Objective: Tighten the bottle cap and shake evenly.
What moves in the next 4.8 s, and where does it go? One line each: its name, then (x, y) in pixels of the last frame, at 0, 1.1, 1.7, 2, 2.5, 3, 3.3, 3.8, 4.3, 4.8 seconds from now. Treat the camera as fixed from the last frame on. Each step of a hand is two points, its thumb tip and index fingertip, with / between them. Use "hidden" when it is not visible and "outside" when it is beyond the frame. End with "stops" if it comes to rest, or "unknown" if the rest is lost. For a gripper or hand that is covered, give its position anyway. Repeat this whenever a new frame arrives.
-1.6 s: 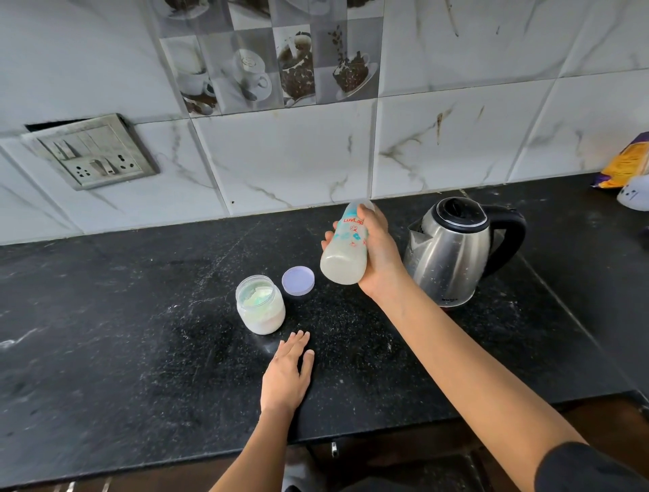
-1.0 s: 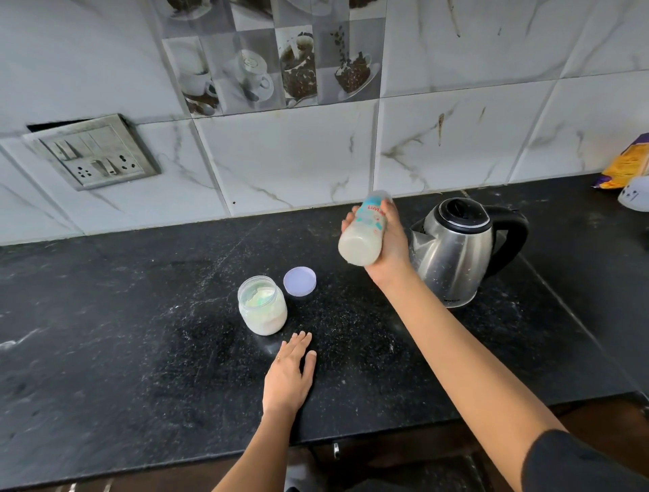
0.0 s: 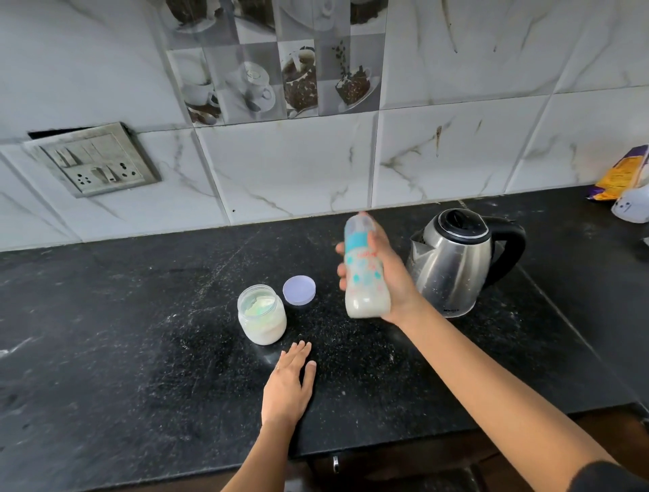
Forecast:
right hand: (363, 234)/(353, 222) (362, 243)/(357, 253) (363, 233)/(353, 235) (367, 234)/(354, 234) (365, 239)/(351, 238) (366, 230)/(349, 241) (366, 232)/(355, 235) (361, 234)/(347, 232) (355, 243)/(344, 230) (353, 247)/(341, 234)

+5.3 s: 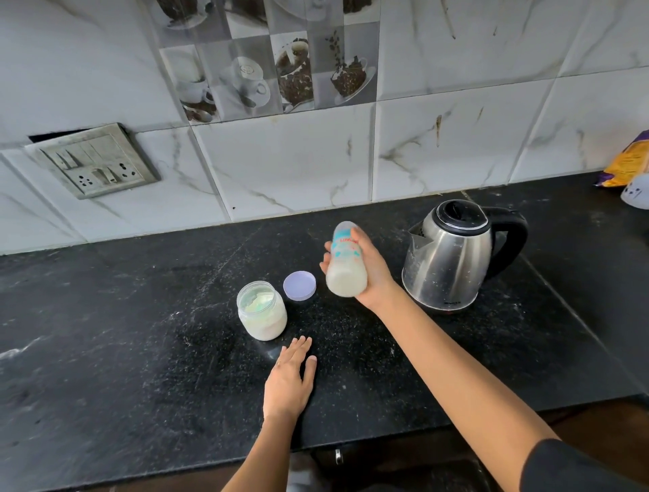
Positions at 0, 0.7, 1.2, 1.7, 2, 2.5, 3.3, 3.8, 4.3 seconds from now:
baby bottle with blue collar: (346, 261) (345, 270) (357, 264) (353, 277) (362, 267) (348, 284) (351, 273) (354, 263) (348, 273)
right hand: (348, 230)/(337, 229) (337, 238)/(327, 230) (352, 235)/(342, 231) (349, 243)/(334, 244) (366, 235)/(351, 241) (343, 253)/(336, 242) (352, 242)/(341, 244) (359, 234)/(345, 235) (342, 241)/(330, 226)

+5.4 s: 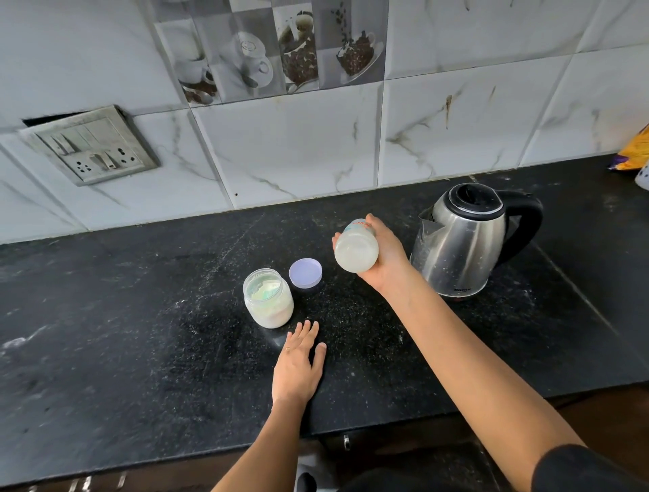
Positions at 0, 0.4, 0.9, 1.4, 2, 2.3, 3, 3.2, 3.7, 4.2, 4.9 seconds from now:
baby bottle with blue collar: (357, 246) (353, 243) (357, 243) (363, 241) (359, 240) (356, 237) (358, 252) (361, 257) (357, 259) (365, 260) (363, 256)
right hand: (361, 213)/(355, 224) (353, 210)/(351, 191) (359, 215)/(343, 204) (360, 209)/(340, 211) (358, 213)/(336, 207) (350, 208)/(334, 207) (354, 218)/(333, 223) (352, 223)/(330, 223) (356, 226)/(342, 233) (359, 229)/(331, 226) (362, 227)/(343, 227)

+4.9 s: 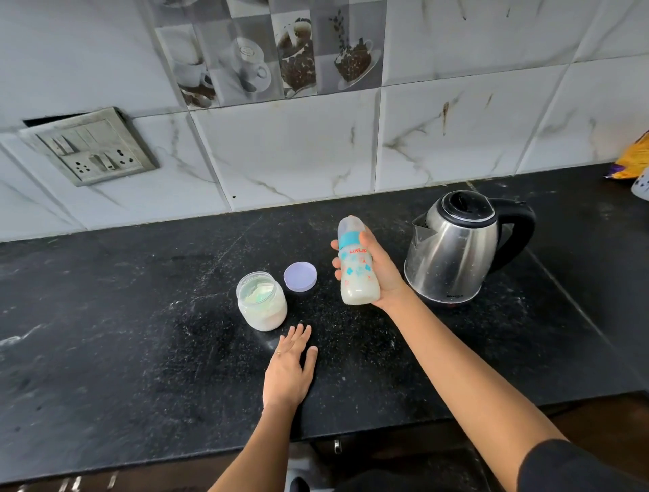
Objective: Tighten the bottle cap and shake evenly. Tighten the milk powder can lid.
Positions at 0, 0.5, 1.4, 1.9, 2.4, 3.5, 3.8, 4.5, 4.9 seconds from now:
baby bottle with blue collar: (356, 262) (355, 258) (368, 270) (360, 263) (355, 247) (345, 263) (348, 290) (350, 284) (350, 284)
left hand: (313, 345)/(308, 323) (313, 346)/(308, 324) (314, 346)/(308, 324) (314, 346)/(309, 324) (313, 345)/(308, 323) (312, 345)/(306, 323) (312, 346)/(307, 324) (284, 343)/(278, 335) (268, 310)/(225, 284)
right hand: (354, 232)/(337, 232) (360, 226)/(341, 234) (373, 239)/(354, 246) (360, 231)/(345, 230) (355, 215)/(350, 212) (338, 255)/(349, 220) (347, 295)/(345, 261) (353, 266)/(344, 246) (294, 292)/(307, 251)

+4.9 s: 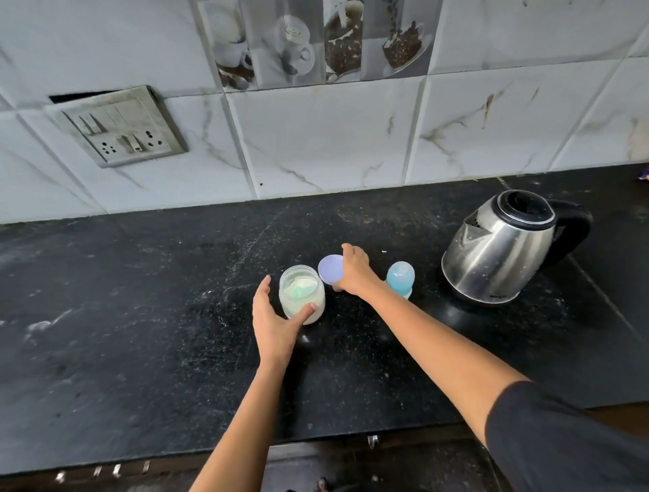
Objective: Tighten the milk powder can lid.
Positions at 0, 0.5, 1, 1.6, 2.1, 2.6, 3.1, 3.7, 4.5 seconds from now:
round lavender jar lid: (332, 269) (330, 265) (297, 284) (296, 283) (294, 291) (294, 285) (291, 284) (293, 286) (285, 281)
left hand: (314, 306)/(268, 277) (318, 304)/(294, 271) (317, 311)/(290, 274) (318, 312)/(291, 273) (315, 312)/(290, 279) (313, 315)/(288, 277) (310, 316)/(287, 277) (311, 314)/(286, 276) (307, 309)/(275, 273)
right hand: (333, 287)/(346, 244) (341, 283)/(319, 235) (308, 303)/(275, 274) (274, 299)/(300, 267) (309, 302)/(278, 292) (301, 303)/(292, 272) (276, 295)/(320, 286) (296, 305)/(288, 268) (288, 303)/(308, 253)

